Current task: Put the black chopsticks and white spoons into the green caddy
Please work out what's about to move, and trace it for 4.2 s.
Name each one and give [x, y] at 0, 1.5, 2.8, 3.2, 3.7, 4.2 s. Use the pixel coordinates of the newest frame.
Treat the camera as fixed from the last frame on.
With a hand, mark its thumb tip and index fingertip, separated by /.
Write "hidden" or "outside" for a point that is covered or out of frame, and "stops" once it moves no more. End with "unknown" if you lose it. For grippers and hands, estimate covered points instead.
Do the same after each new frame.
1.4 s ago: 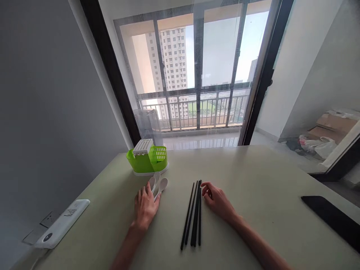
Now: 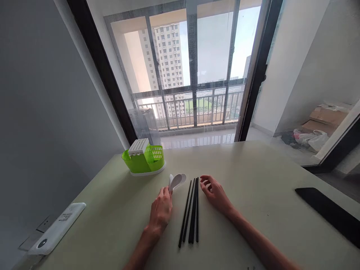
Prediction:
bunch of white spoons: [173, 185] [210, 197] [214, 208] stops
green utensil caddy: [143, 159] [143, 159] [146, 158] [159, 158] [202, 157] [204, 158]
left hand: [169, 192]/[170, 191] [214, 209]/[212, 201] [142, 146]/[140, 143] [162, 147]/[161, 144] [213, 149]/[208, 143] [188, 151]/[188, 144]
right hand: [202, 183]/[200, 179] [207, 178]/[205, 178] [219, 173]/[217, 172] stops

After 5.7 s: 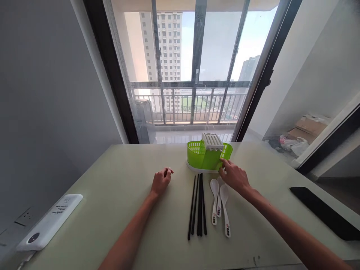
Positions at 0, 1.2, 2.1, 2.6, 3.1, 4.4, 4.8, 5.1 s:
pair of black chopsticks: [193, 205] [193, 205] [193, 205] [193, 205] [192, 204] [188, 173] [204, 186] [210, 195]
left hand: [172, 169]/[174, 175] [175, 171]/[175, 177] [176, 174]/[176, 179] [199, 195]/[190, 196] [193, 194]/[189, 193] [187, 175]/[186, 174] [199, 177]/[195, 176] [205, 186]/[202, 186]
right hand: [221, 168]/[220, 160] [210, 196]/[210, 199] [228, 171]/[226, 160] [239, 200]/[238, 189] [241, 209]/[238, 200] [241, 210]/[237, 203] [238, 210]/[233, 207] [237, 217]/[232, 228]

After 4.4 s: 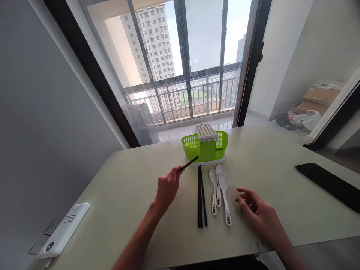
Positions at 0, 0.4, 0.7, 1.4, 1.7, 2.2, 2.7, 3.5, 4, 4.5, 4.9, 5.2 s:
pair of black chopsticks: [181, 170] [194, 180] [203, 188] [204, 188] [204, 188] [204, 188] [204, 188] [204, 186] [200, 184] [172, 120] [193, 128] [195, 132]
left hand: [182, 171]/[181, 170] [189, 172]/[188, 172] [198, 179]/[196, 180] [198, 180]/[195, 183] [199, 181]/[196, 183] [199, 182]/[197, 183] [199, 183]/[197, 183] [196, 178]/[199, 181] [191, 175]/[193, 177] [170, 119]/[168, 120] [193, 123]/[190, 123] [195, 127]/[191, 127]
right hand: [240, 198]/[236, 192] [236, 199]/[233, 195] [234, 206]/[232, 218] [231, 206]/[233, 222] [230, 206]/[232, 222] [231, 207]/[231, 222] [228, 209]/[230, 222] [230, 208]/[235, 223] [228, 212]/[232, 223] [224, 214]/[227, 222] stops

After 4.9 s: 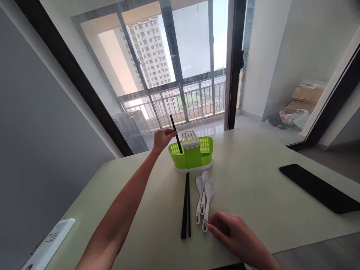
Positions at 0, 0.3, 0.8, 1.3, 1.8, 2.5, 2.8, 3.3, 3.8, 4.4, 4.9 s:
pair of black chopsticks: [184, 206] [184, 206] [184, 206] [184, 206] [184, 206] [184, 206] [184, 206] [184, 206] [182, 206] [174, 207] [166, 195]
left hand: [178, 132]/[176, 132] [181, 136]/[178, 136] [183, 138]/[180, 138] [162, 148]/[165, 153] [190, 195]/[183, 199] [186, 196]/[181, 202] [186, 196]/[181, 201] [185, 195]/[181, 201] [183, 197]/[180, 201] [174, 198]/[174, 200] [165, 195]/[169, 194]

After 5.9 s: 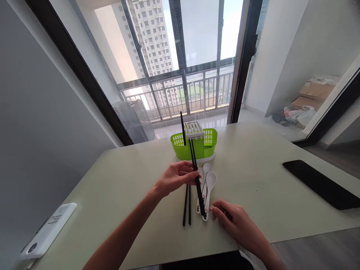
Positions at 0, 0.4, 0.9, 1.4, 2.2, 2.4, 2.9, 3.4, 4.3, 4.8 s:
pair of black chopsticks: [197, 178] [208, 181] [208, 181] [206, 180] [206, 180] [194, 166] [160, 121] [177, 133] [181, 132] [181, 132]
left hand: [201, 174]/[199, 170] [209, 175]/[205, 174] [207, 176]/[207, 172] [200, 169]/[202, 169] [201, 170]/[202, 171] [188, 158]/[189, 158] [161, 119]/[159, 119] [181, 129]/[178, 130] [165, 128]/[165, 128] [187, 176]/[185, 176]
right hand: [213, 208]/[213, 218] [216, 203]/[210, 206] [220, 201]/[212, 201] [219, 202]/[212, 202] [219, 203]/[211, 200] [218, 204]/[211, 200] [216, 204]/[211, 203] [214, 205]/[209, 205] stops

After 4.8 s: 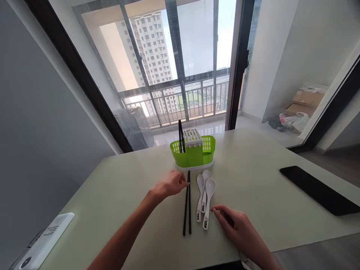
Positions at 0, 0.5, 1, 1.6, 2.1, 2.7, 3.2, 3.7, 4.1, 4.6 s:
pair of black chopsticks: [188, 203] [182, 202] [192, 194] [205, 182] [211, 184] [211, 184] [183, 154] [170, 137] [178, 140] [177, 140]
right hand: [215, 213]/[209, 212] [215, 213]/[209, 213] [214, 213]/[209, 213] [220, 209]/[210, 205] [221, 207]/[214, 204] [222, 207]/[214, 203] [222, 206]/[218, 190] [220, 206]/[216, 192] [220, 207]/[215, 193] [219, 207]/[215, 195]

